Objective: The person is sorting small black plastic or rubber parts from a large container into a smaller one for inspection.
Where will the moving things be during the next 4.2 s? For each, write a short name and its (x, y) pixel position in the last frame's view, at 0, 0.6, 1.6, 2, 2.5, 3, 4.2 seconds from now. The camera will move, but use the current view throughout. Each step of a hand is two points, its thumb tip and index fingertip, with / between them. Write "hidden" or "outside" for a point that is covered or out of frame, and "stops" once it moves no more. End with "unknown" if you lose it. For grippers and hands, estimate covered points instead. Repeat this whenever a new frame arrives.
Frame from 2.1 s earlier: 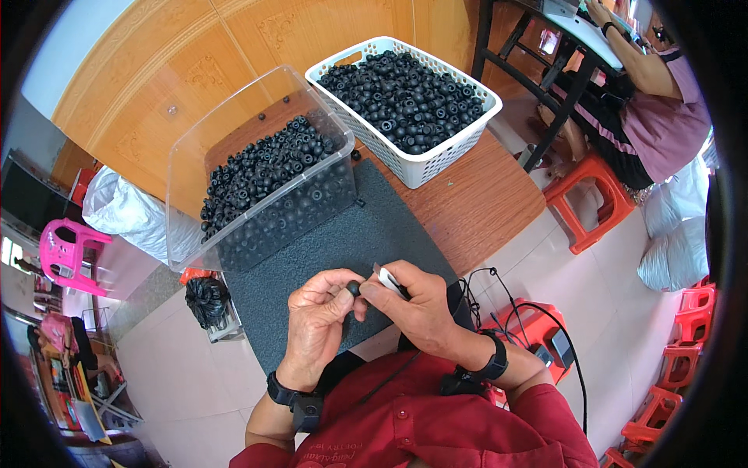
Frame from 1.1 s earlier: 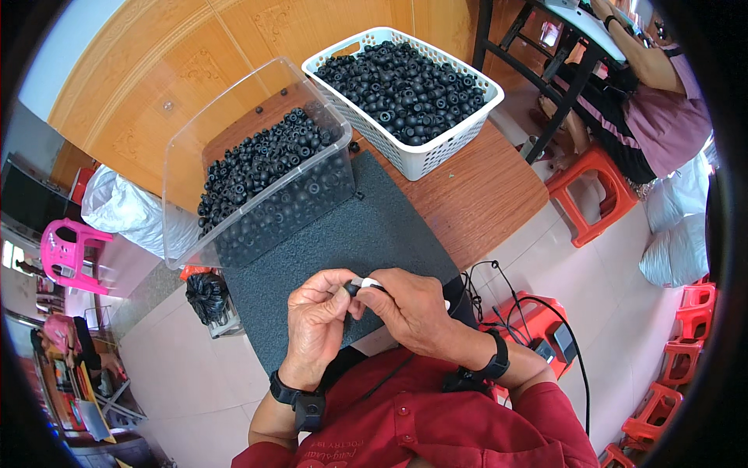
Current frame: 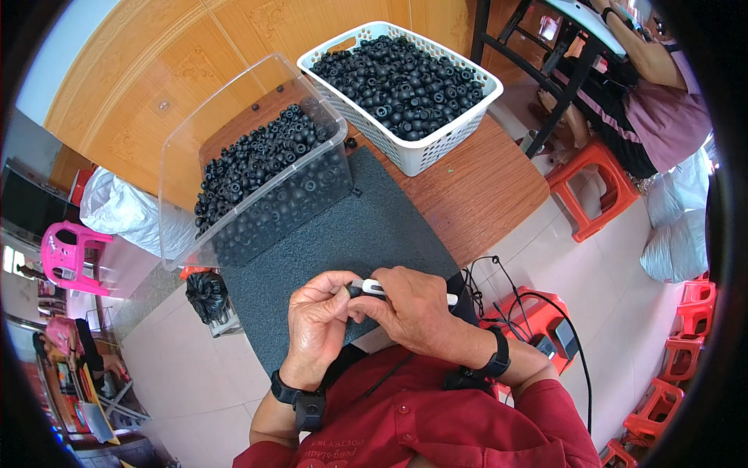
white utility knife: (378, 288) (378, 290) (380, 286) (381, 287) (381, 296) (391, 278) (408, 266)
small black rubber cap: (353, 289) (355, 291) (357, 287) (357, 288) (359, 289) (360, 286) (383, 60)
left hand: (343, 288)/(355, 279) (345, 289)/(360, 282) (347, 286)/(358, 278) (349, 286)/(360, 279) (352, 287)/(363, 283) (356, 288)/(362, 277) (379, 67)/(382, 63)
right hand: (354, 305)/(383, 294) (358, 307)/(389, 299) (358, 302)/(389, 294) (359, 303)/(388, 290) (362, 307)/(386, 301) (370, 284)/(379, 296) (396, 273)/(403, 285)

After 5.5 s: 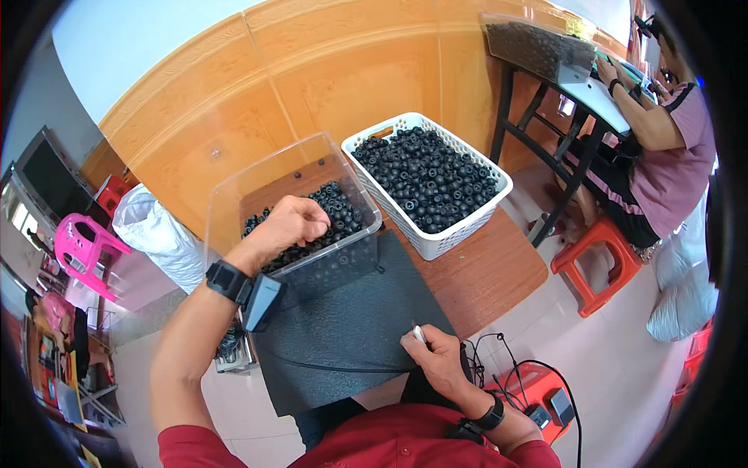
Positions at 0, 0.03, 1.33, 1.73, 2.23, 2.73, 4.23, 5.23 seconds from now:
white utility knife: (420, 336) (421, 336) (401, 341) (393, 339) (394, 344) (382, 348) (387, 354) (397, 344)
small black rubber cap: hidden hidden (358, 338) (362, 347) (356, 347) (362, 348) (367, 353) (369, 349)
left hand: (327, 232)/(326, 231) (322, 227)/(323, 228) (355, 343)/(363, 328) (361, 354)/(367, 339) (352, 352)/(361, 337) (357, 353)/(365, 340) (361, 355)/(368, 345) (369, 357)/(374, 341)
right hand: (406, 340)/(409, 347) (406, 340)/(409, 348) (381, 348)/(385, 333) (370, 348)/(374, 341) (378, 350)/(380, 345) (373, 354)/(380, 357) (366, 367)/(393, 359) (378, 349)/(384, 357)

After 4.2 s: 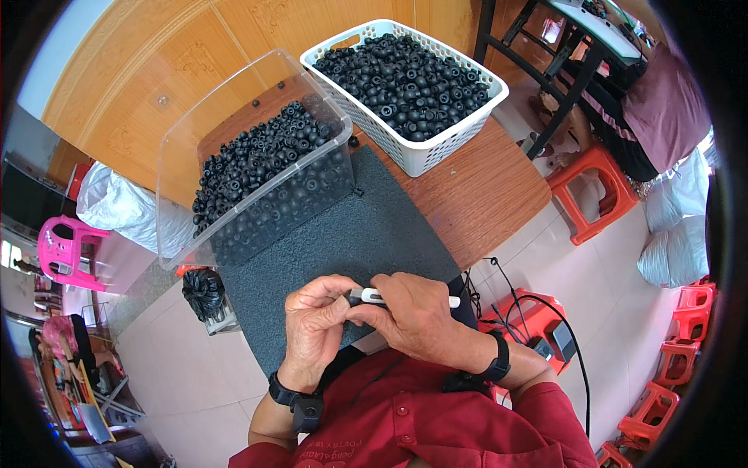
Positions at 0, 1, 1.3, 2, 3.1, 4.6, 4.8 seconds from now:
white utility knife: (376, 296) (387, 282) (387, 285) (391, 283) (416, 273) stops
small black rubber cap: hidden hidden hidden hidden hidden (266, 169) (283, 231)
left hand: (345, 302)/(352, 287) (355, 303)/(358, 282) (353, 303)/(360, 282) (356, 299)/(364, 282) (293, 90)/(293, 87) (267, 175)/(280, 159) (275, 233)/(289, 212)
right hand: (353, 314)/(384, 301) (364, 292)/(372, 299) (367, 296)/(373, 299) (372, 293)/(376, 300) (400, 281)/(407, 292) stops

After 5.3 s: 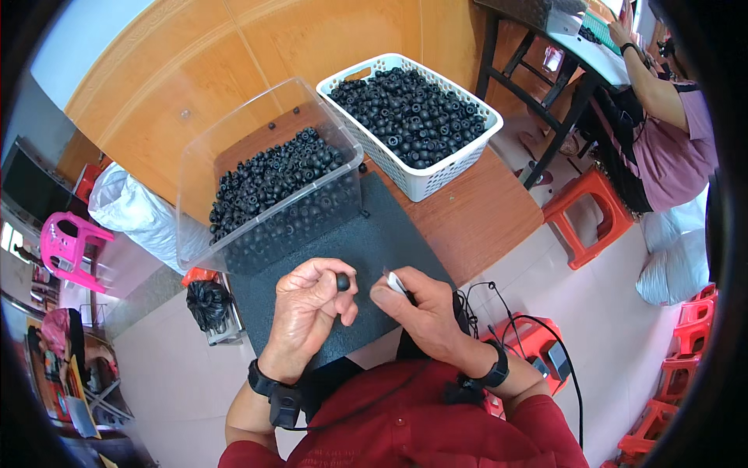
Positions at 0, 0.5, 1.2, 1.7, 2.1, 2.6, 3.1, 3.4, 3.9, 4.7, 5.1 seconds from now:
white utility knife: (397, 284) (382, 281) (367, 292) (368, 291) (370, 293) (373, 298) (387, 294) (384, 294) (386, 298) (408, 289) (410, 287)
small black rubber cap: (342, 282) (350, 291) (346, 291) (349, 293) (350, 295) (353, 298) (355, 296) (358, 297) (356, 300) (333, 206) hidden
left hand: (328, 272)/(349, 271) (347, 295)/(355, 279) (337, 291)/(351, 283) (339, 292)/(351, 285) (341, 292)/(356, 288) (344, 295)/(360, 296) (346, 295)/(359, 289) (350, 299)/(361, 288) (347, 300)/(359, 292) (333, 199)/(338, 194) (318, 87)/(321, 87)
right hand: (377, 294)/(382, 295) (365, 294)/(366, 297) (363, 297)/(362, 300) (363, 298)/(370, 303) (360, 303)/(369, 297) (360, 308)/(381, 302) (368, 307)/(380, 302) (365, 302)/(376, 306) (370, 307)/(374, 308) (395, 296)/(404, 306) (396, 294)/(405, 305)

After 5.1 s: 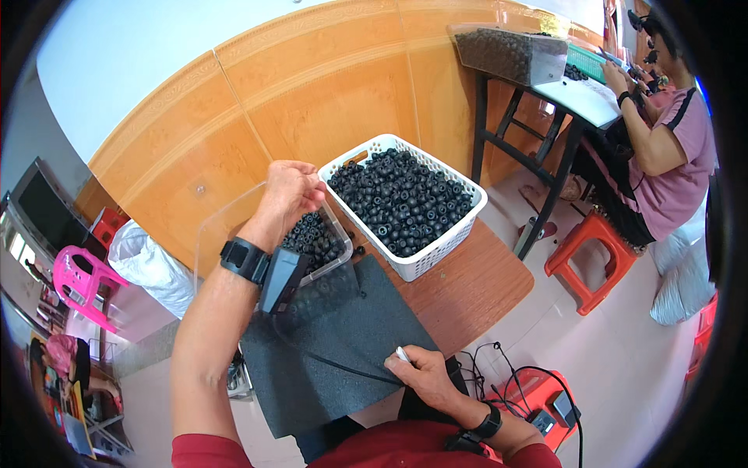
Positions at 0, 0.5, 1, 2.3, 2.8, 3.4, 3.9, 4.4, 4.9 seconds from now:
white utility knife: (403, 356) (403, 355) (403, 355) (388, 361) (365, 363) (357, 363) (356, 363) (358, 364) (359, 374)
small black rubber cap: hidden hidden hidden (328, 354) (337, 361) (341, 365) stops
left hand: (317, 177)/(320, 176) (316, 269)/(322, 261) (323, 270)/(319, 269) (326, 360)/(334, 345) (329, 361)/(339, 350) (334, 365)/(346, 357) stops
right hand: (390, 362)/(399, 371) (390, 361)/(397, 370) (390, 361)/(396, 369) (374, 367)/(384, 373) (359, 372)/(359, 366) (355, 371)/(357, 368) (351, 370)/(353, 368) (349, 373)/(360, 371) (343, 382)/(370, 379)

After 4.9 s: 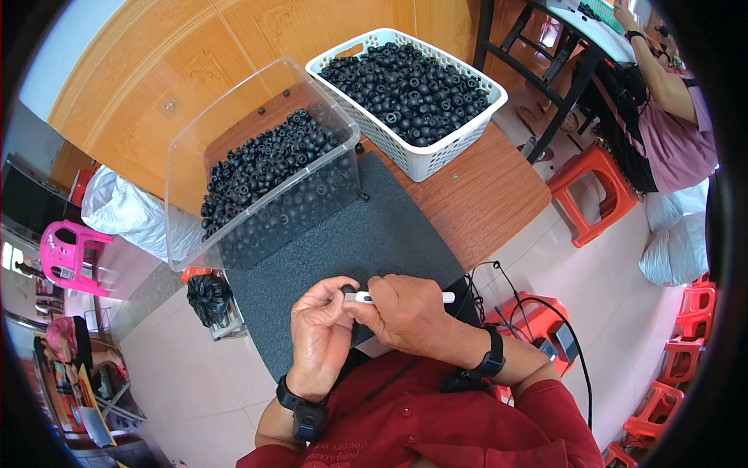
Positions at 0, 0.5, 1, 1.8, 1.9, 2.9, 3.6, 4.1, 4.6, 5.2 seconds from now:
white utility knife: (368, 297) (386, 281) (388, 279) (414, 274) (414, 274) (412, 274) (413, 275) (392, 275) (370, 279) (353, 287)
small black rubber cap: (348, 290) (354, 289) (356, 291) (351, 134) (350, 114) hidden hidden hidden hidden hidden
small black rubber cap: hidden hidden hidden hidden hidden hidden (260, 157) (312, 279) (333, 290) (327, 289)
left hand: (339, 289)/(350, 280) (346, 292)/(354, 278) (348, 294)/(357, 280) (349, 131)/(347, 132) (345, 107)/(344, 112) (320, 197)/(325, 187) (265, 166)/(266, 158) (312, 288)/(320, 268) (334, 300)/(338, 276) (317, 293)/(331, 278)
right hand: (351, 309)/(381, 303) (365, 290)/(377, 293) (371, 289)/(376, 297) (402, 281)/(410, 296) (401, 281)/(409, 296) (398, 282)/(404, 291) (398, 283)/(404, 292) (371, 288)/(373, 286) (344, 292)/(350, 292) (342, 300)/(354, 296)

